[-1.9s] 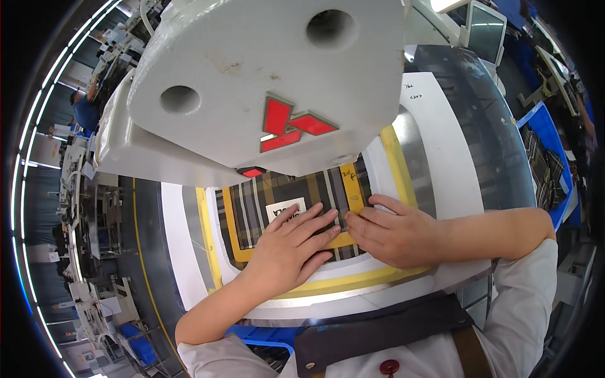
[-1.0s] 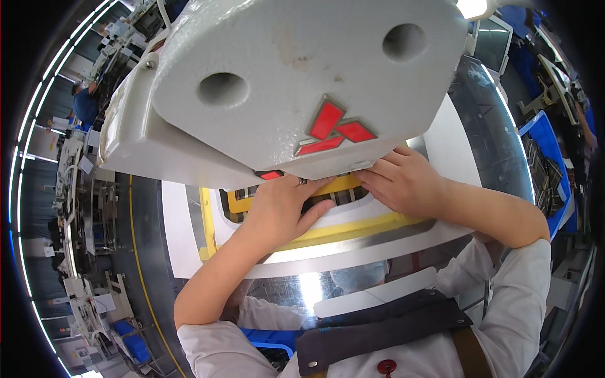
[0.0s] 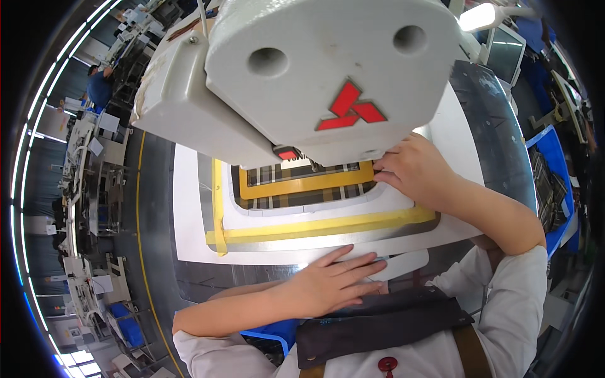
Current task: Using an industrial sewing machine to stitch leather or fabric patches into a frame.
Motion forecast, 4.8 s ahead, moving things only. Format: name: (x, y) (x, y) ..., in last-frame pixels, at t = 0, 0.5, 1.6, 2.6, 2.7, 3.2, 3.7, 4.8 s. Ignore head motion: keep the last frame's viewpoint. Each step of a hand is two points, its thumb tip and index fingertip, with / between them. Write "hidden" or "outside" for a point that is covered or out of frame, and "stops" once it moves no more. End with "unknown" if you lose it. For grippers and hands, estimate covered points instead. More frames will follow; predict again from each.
plaid fabric panel with labelled pocket: (301, 180) (314, 165) (254, 281) hidden hidden hidden hidden hidden
translucent white strip: (397, 265) (397, 265) (397, 265) (366, 276) (370, 277) (337, 254) (367, 253) (364, 290)
yellow sewing template frame: (304, 168) (303, 146) (345, 141) stops
left hand: (358, 306)/(381, 285) (324, 312)/(349, 290) (188, 254)/(185, 229) (343, 304)/(338, 285) (335, 286)/(326, 276) (309, 253)/(291, 255) (302, 279)/(309, 267) (313, 293)/(309, 288)
right hand: (381, 178)/(382, 170) (387, 170)/(389, 164) (412, 334)/(414, 324) (413, 294)/(400, 280) (409, 281)/(400, 261) (337, 247)/(339, 239) (505, 195)/(502, 207) (441, 297)/(457, 241)

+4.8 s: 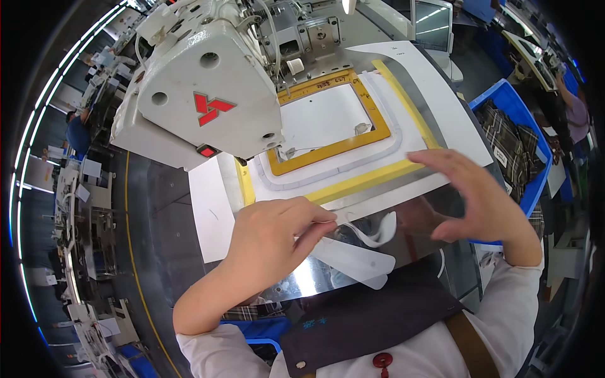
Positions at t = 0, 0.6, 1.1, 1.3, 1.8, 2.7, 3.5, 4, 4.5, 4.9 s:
plain plaid fabric panel: hidden hidden hidden hidden hidden hidden hidden hidden (192, 316) (231, 299)
translucent white strip: (369, 234) (364, 208) (370, 227) (321, 199) (317, 148) (334, 138) (338, 132) hidden hidden hidden
left hand: (329, 230)/(325, 226) (319, 231)/(316, 226) (349, 236)/(346, 231) (304, 211)/(299, 206) (325, 201)/(313, 163) (323, 201)/(311, 162) (341, 262)/(352, 235) (353, 258)/(362, 230) (265, 278)/(243, 250) (255, 282)/(246, 282)
right hand: (430, 209)/(423, 160) (415, 196)/(425, 199) (379, 243)/(374, 213) (338, 193)/(347, 185) (327, 144)/(339, 140) (369, 129)/(383, 115) (375, 111)/(387, 114) (310, 162)/(309, 156) (364, 125)/(361, 117) (377, 214)/(363, 204)

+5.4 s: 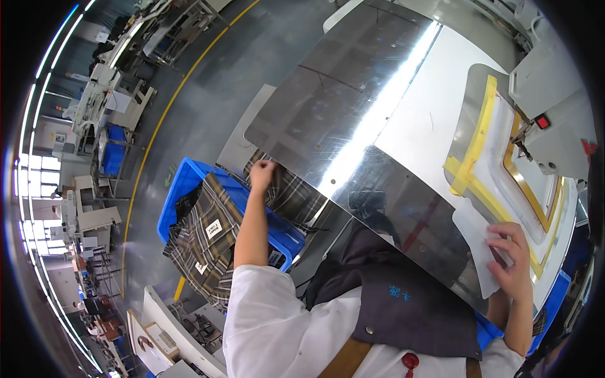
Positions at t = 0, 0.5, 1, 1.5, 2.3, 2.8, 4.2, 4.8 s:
plain plaid fabric panel: (288, 192) (322, 135) (394, 171) (428, 149) (488, 194) (496, 169) (525, 175) (525, 175)
left hand: (267, 166)/(266, 167) (307, 115)/(314, 108) (421, 106)/(424, 95) (453, 90)/(459, 78) (453, 109)/(462, 100) (447, 98)/(455, 91) (453, 215)/(476, 192) (448, 207)/(473, 187)
right hand: (486, 263)/(488, 243) (442, 293)/(440, 262) (446, 195)/(432, 173) (458, 190)/(455, 166) (539, 191)/(539, 188) (545, 167)/(545, 163) (500, 257)/(516, 241) (495, 253)/(514, 238)

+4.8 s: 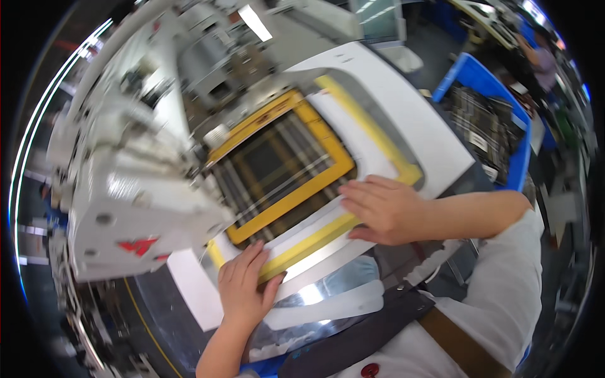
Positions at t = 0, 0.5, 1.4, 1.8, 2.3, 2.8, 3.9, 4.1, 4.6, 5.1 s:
plain plaid fabric panel: (274, 170) (274, 170) (274, 170) (274, 170) (274, 170) (274, 170) (274, 170) (274, 170) (274, 170) (293, 252)
plaid pocket piece with white label: hidden (462, 134) (371, 133) (304, 169) (272, 188) (281, 175) (286, 165) (284, 164) (282, 166) (283, 221)
yellow sewing template frame: (276, 165) (276, 165) (276, 165) (276, 165) (276, 165) (276, 165) (276, 165) (276, 165) (276, 165) (276, 198)
left hand: (278, 278)/(264, 253) (259, 275)/(253, 256) (254, 272)/(248, 254) (200, 240)/(194, 228) (226, 201)/(221, 185) (225, 205)/(216, 186) (231, 196)/(224, 173) (212, 184)/(217, 166) (207, 187)/(216, 171) (217, 224)/(219, 207)
right hand: (350, 234)/(345, 201) (468, 126)/(471, 116) (354, 89)/(352, 88) (279, 130)/(285, 131) (248, 155)/(254, 149) (271, 240)/(253, 225) (277, 227)/(260, 218) (276, 221)/(261, 212) (273, 225)/(261, 216) (251, 217)/(240, 202)

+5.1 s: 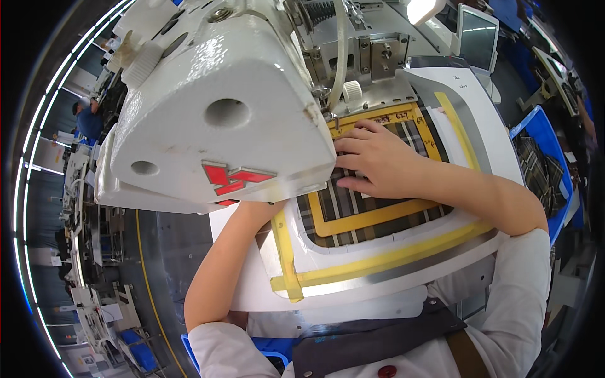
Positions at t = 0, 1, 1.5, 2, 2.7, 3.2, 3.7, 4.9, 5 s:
plain plaid fabric panel: (369, 232) (395, 178) (387, 180) (384, 179) (376, 183) (393, 181) (384, 260) (371, 188) (381, 184)
plaid pocket piece with white label: (364, 198) (388, 215) (387, 217) (386, 217) (362, 223) (371, 222) (366, 225) (330, 215) (331, 206)
yellow sewing template frame: (371, 175) (391, 200) (388, 205) (383, 206) (366, 211) (367, 211) (361, 214) (338, 202) (334, 197)
left hand: (289, 178)/(297, 162) (353, 244)/(360, 211) (357, 239)/(367, 206) (357, 239)/(365, 206) (339, 242)/(340, 209) (374, 229)/(373, 196) (374, 222)/(374, 191) (353, 265)/(359, 237) (348, 268)/(355, 239)
right hand: (343, 184)/(336, 165) (425, 202)/(425, 173) (429, 198)/(428, 173) (427, 198)/(425, 172) (402, 209)/(403, 181) (395, 215)/(397, 184) (386, 220)/(386, 188) (390, 253)/(382, 237) (384, 253)/(375, 237)

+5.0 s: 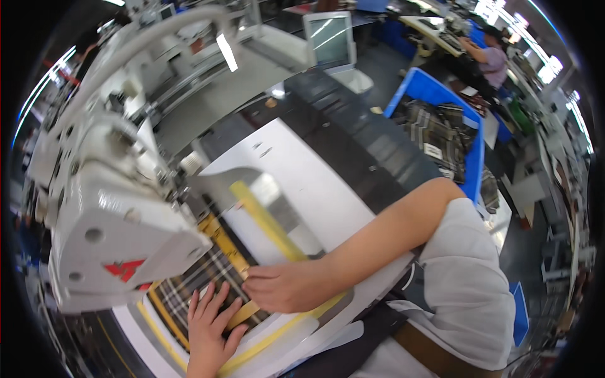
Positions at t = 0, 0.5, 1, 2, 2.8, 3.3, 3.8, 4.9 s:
plain plaid fabric panel: (199, 265) (216, 268) (212, 288) (206, 319) (208, 233) (210, 271) outside hidden
plaid pocket piece with white label: (203, 283) (212, 289) (214, 295) (209, 288) (216, 262) (223, 296) outside hidden
translucent white strip: (301, 349) (301, 349) (301, 349) (301, 349) (301, 349) (301, 349) (308, 321) (297, 320)
yellow sewing template frame: (194, 279) (204, 278) (205, 279) (209, 284) (205, 277) (198, 311) stops
left hand: (251, 330)/(242, 303) (250, 324)/(235, 296) (241, 311)/(225, 286) (274, 319)/(253, 286) (296, 368)/(291, 347) (286, 349)/(272, 326) outside (271, 338)/(268, 336)
right hand: (276, 304)/(259, 294) (266, 298)/(260, 288) (251, 282)/(249, 272) (270, 257)/(268, 251) (280, 240)/(277, 237) (313, 284)/(309, 282) (372, 313)/(371, 306) (295, 323)/(285, 307)

